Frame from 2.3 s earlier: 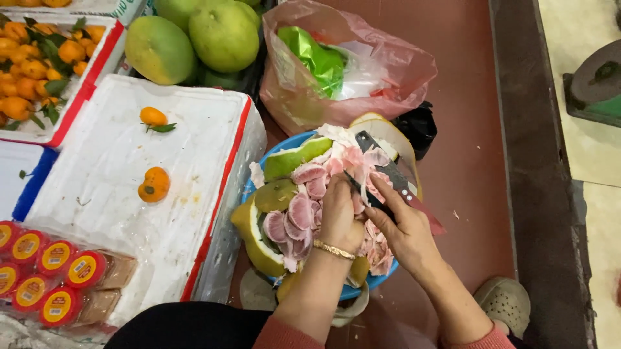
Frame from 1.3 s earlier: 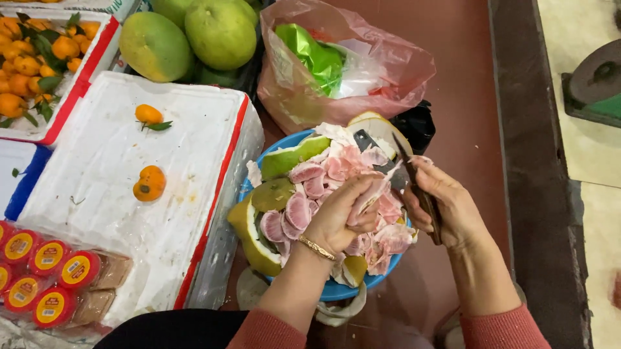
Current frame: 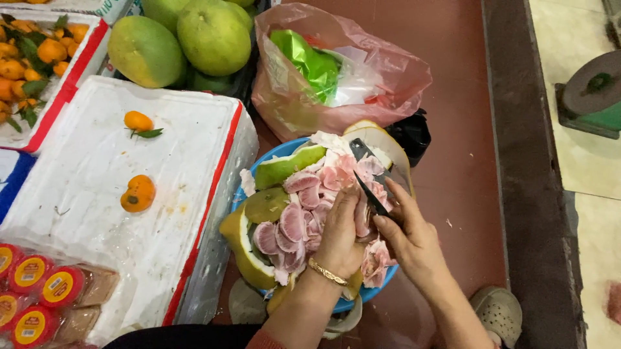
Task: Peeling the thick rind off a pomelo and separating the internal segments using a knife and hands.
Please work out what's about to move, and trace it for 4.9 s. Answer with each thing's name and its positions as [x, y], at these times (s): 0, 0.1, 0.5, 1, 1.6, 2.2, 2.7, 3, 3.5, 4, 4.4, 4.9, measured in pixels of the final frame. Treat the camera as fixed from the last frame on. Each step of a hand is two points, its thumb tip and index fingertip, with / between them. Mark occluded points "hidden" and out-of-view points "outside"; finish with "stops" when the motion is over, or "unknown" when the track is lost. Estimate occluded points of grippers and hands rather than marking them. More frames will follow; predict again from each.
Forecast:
small paring knife with dark wooden handle: [377, 203] [375, 206] [378, 197] [395, 201] [359, 234] stops
pink pomelo segment: [362, 213] [362, 215] [362, 209] [355, 208] [351, 209] [354, 180] [337, 176] [343, 182] [354, 193] [337, 197] [335, 194] [347, 200]
left hand: [357, 190]/[360, 200] [359, 191]/[355, 207] [358, 183]/[360, 198] [355, 186]/[365, 182] [346, 186]/[357, 197] [348, 171]/[353, 166] [305, 162]/[335, 150] [318, 165]/[344, 158] [350, 175]/[359, 170] [321, 178]/[336, 173] [325, 183]/[337, 170] [345, 176]/[347, 181]
right hand: [377, 220]/[383, 183] [379, 222]/[379, 187] [388, 210]/[379, 189] [401, 192]/[384, 175] [382, 192]/[382, 170] [367, 164]/[368, 166] [341, 188]/[348, 176] [349, 191]/[348, 187] [358, 194]/[356, 197] [357, 214]/[356, 216] [345, 209]/[348, 215] [366, 208]/[372, 208]

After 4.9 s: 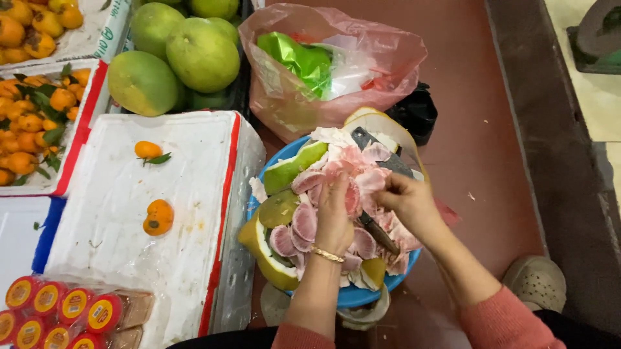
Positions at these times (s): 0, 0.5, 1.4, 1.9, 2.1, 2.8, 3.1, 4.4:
pink pomelo segment: [349, 194] [337, 183] [318, 194] [325, 194] [327, 193] [349, 181] [362, 180] [363, 189]
left hand: [342, 170]/[346, 174] [331, 172]/[333, 166] [312, 174]/[310, 171] [319, 178]/[315, 176] [321, 176]/[317, 176] [333, 174]/[329, 166] [350, 176]/[338, 176] [348, 181]/[351, 173]
right hand: [373, 197]/[379, 196] [375, 186]/[382, 165] unknown

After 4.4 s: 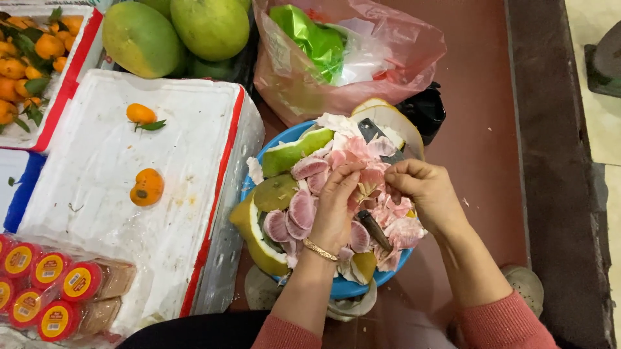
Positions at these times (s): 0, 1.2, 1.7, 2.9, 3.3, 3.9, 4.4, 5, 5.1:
pink pomelo segment: [370, 182] [373, 180] [351, 183] [357, 191] [318, 179] [351, 174] [349, 190] [350, 184] [352, 183]
left hand: [356, 172]/[359, 165] [369, 175]/[377, 165] [343, 171]/[350, 157] [358, 168]/[361, 174] [301, 162]/[314, 162] [345, 169]/[353, 156] [343, 168]/[346, 167] [346, 166]/[353, 160] [347, 165]/[354, 160]
right hand: [389, 177]/[385, 175] [375, 183]/[377, 183] [359, 203]/[364, 198] [368, 180]/[368, 172] [371, 204]/[377, 195] [352, 180]/[359, 173] [362, 189]/[362, 182] [355, 195]/[359, 187] [352, 194]/[356, 188]

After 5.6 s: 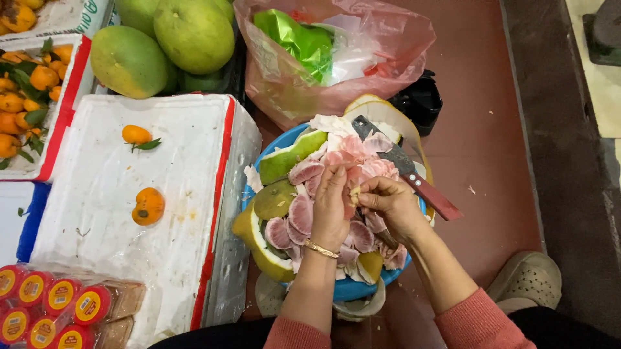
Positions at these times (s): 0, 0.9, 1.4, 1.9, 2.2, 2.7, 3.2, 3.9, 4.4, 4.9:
small paring knife with dark wooden handle: [380, 232] [380, 232] [380, 232] [380, 232] [380, 232] [380, 232] [380, 232] [380, 232] [363, 238] [355, 261]
pink pomelo segment: [349, 192] [346, 189] [339, 182] [347, 182] [352, 183] [343, 182] [338, 180] [341, 186] [324, 185] [318, 186]
left hand: [339, 168]/[347, 164] [334, 165]/[345, 160] [320, 165]/[333, 162] [337, 170]/[344, 169] [343, 171]/[345, 162] [324, 165]/[333, 158] [327, 164]/[338, 162] [323, 162]/[340, 156] [304, 165]/[324, 166] [295, 166]/[316, 170]
right hand: [355, 196]/[358, 192] [350, 197]/[353, 194] [366, 198]/[367, 188] [354, 205]/[358, 204] [371, 187]/[376, 186] [373, 175]/[373, 170] [377, 179]/[376, 169] [384, 207]/[383, 185] [375, 234]/[371, 191] [399, 203]/[391, 216]

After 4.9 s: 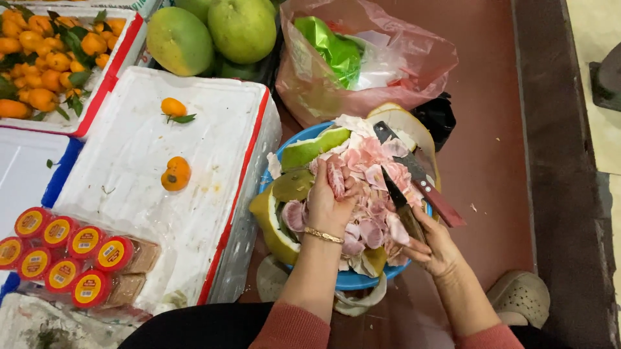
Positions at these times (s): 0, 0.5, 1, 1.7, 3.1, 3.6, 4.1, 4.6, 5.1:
small paring knife with dark wooden handle: [403, 206] [414, 194] [390, 184] [384, 164] [429, 114] [454, 91] [423, 120] [443, 102] [446, 121]
pink pomelo segment: [336, 179] [353, 173] [361, 169] [364, 168] [368, 167] [370, 165] [372, 171] [380, 177] [370, 173]
left hand: [317, 158]/[336, 164] [337, 154]/[353, 163] [346, 144]/[358, 164] [349, 148]/[359, 155] [350, 143]/[367, 141] [351, 149]/[364, 147] [355, 151]/[367, 147] [367, 145]/[375, 140] [356, 151]/[370, 144]
right hand: [410, 204]/[401, 215] [396, 204]/[395, 177] [392, 219]/[392, 184] [385, 213]/[387, 182] [388, 212]/[395, 172] [381, 202]/[384, 169] [395, 197]/[390, 178] [415, 188]/[401, 171] [405, 217]/[415, 172]

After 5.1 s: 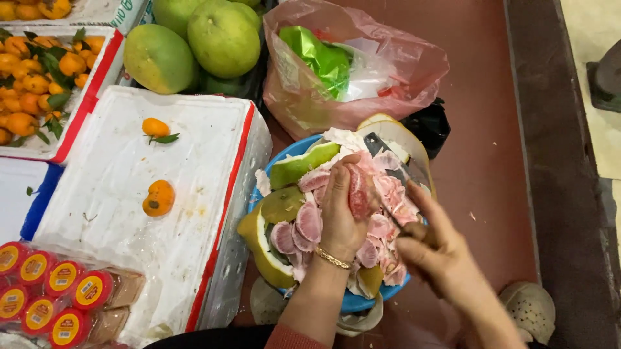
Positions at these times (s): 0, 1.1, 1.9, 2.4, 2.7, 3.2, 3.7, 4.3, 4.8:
small paring knife with dark wooden handle: [402, 226] [389, 239] [453, 252] [408, 242] [409, 246] [411, 251] [414, 251] [409, 241] [461, 278]
pink pomelo segment: [360, 192] [362, 194] [378, 203] [383, 211] [386, 219] [389, 223] [392, 229] [394, 233] [392, 224]
left hand: [344, 170]/[359, 161] [347, 186]/[352, 166] [373, 192]/[380, 171] [373, 200]/[382, 176] [379, 206]/[389, 193] [381, 210]/[392, 196] [386, 215]/[395, 202] [392, 220]/[400, 208] [387, 208]/[398, 204]
right hand: [398, 239]/[407, 188] [384, 241]/[382, 194] [429, 228]/[413, 197] [407, 255]/[401, 211] [408, 264]/[403, 214] [411, 266]/[402, 218] [415, 263]/[402, 220] [404, 257]/[402, 222] [444, 242]/[438, 211]

